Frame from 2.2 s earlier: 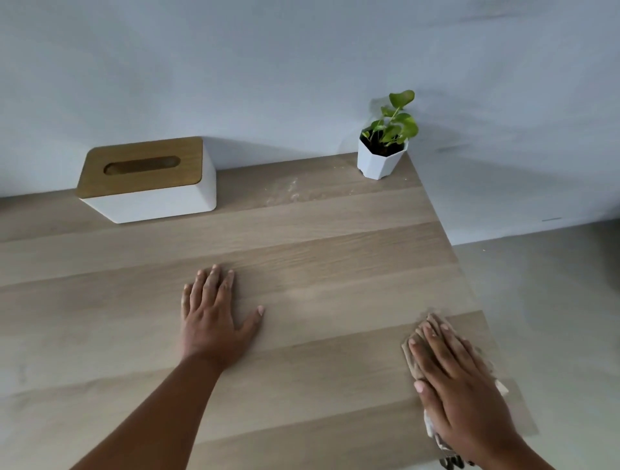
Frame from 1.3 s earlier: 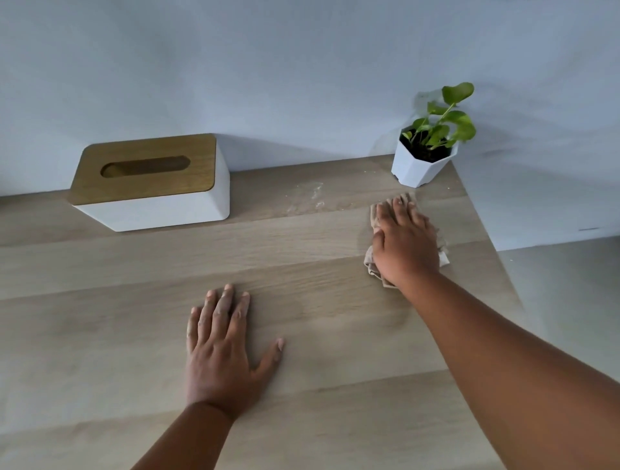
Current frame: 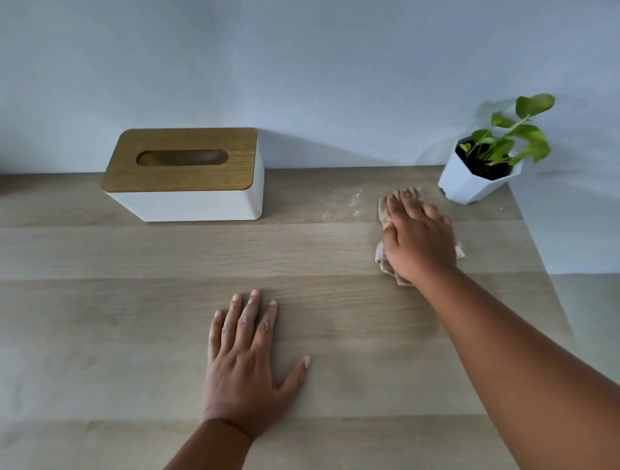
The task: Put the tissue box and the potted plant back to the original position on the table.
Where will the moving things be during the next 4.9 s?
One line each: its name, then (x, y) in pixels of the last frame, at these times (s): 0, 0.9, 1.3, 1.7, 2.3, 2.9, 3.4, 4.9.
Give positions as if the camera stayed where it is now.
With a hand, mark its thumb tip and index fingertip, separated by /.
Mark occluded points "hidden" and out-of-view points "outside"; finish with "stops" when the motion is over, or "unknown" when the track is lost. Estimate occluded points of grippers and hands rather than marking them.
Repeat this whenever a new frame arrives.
beige cleaning cloth: (415, 239) (342, 251) (361, 226) (336, 258) (305, 236) (330, 230) (389, 248) (537, 374)
left hand: (304, 358)/(270, 305) (305, 357)/(271, 305) (305, 358)/(270, 304) (305, 357)/(271, 305) (304, 358)/(270, 304) (305, 358)/(271, 304) (305, 356)/(270, 304) (388, 371)/(360, 313)
right hand: (391, 226)/(393, 200) (319, 250)/(314, 223) (340, 213)/(347, 190) (317, 256)/(313, 228) (288, 231)/(283, 205) (308, 222)/(310, 197) (369, 234)/(378, 210) (500, 348)/(493, 305)

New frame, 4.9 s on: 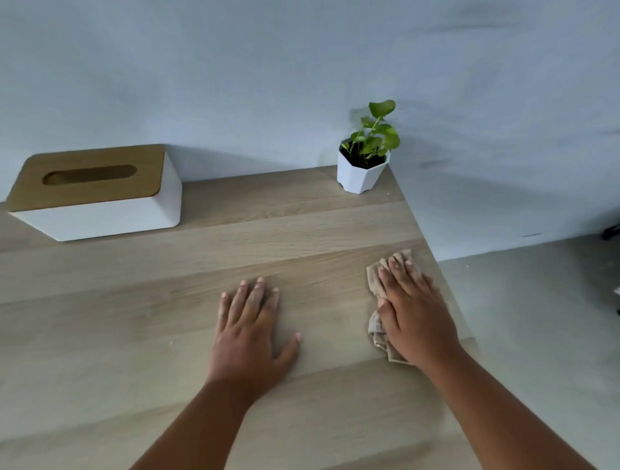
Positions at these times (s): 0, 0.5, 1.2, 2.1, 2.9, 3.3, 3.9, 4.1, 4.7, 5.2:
beige cleaning cloth: (401, 308) (400, 235) (400, 230) (468, 423) (479, 376) stops
small green plant in white pot: (364, 156) (364, 156) (364, 156) (364, 156) (364, 156) (364, 156) (365, 156) (365, 157) (345, 161) (286, 180)
left hand: (297, 336)/(274, 293) (323, 325)/(297, 282) (321, 323)/(296, 280) (324, 319)/(297, 276) (247, 327)/(231, 283) (202, 312)/(190, 273) (207, 306)/(191, 272) (210, 300)/(191, 273) (206, 305)/(190, 271) (203, 311)/(190, 269)
right hand: (387, 300)/(383, 269) (388, 225)/(388, 202) (387, 220)/(388, 198) (447, 422)/(442, 370) (378, 351)/(398, 322) (339, 235)/(383, 213) (345, 182)/(389, 160) (345, 181)/(378, 161) (330, 186)/(362, 159) (271, 208)/(305, 179)

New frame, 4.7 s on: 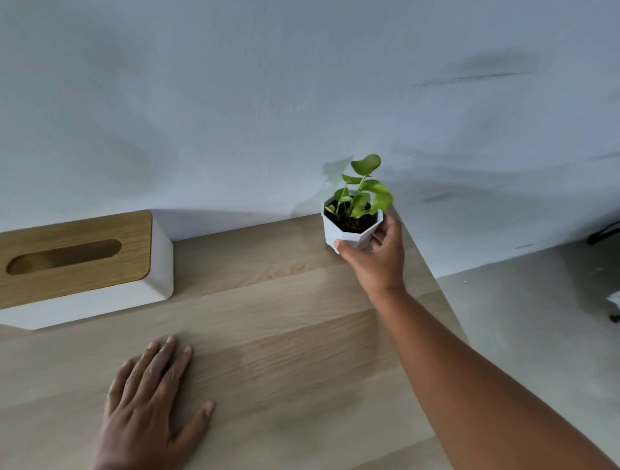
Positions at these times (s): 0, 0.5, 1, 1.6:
small green plant in white pot: (353, 214) (289, 241) (219, 243) (197, 238)
right hand: (338, 244)/(370, 212) (276, 274)/(311, 238) (211, 279)/(244, 239) (188, 275)/(225, 235)

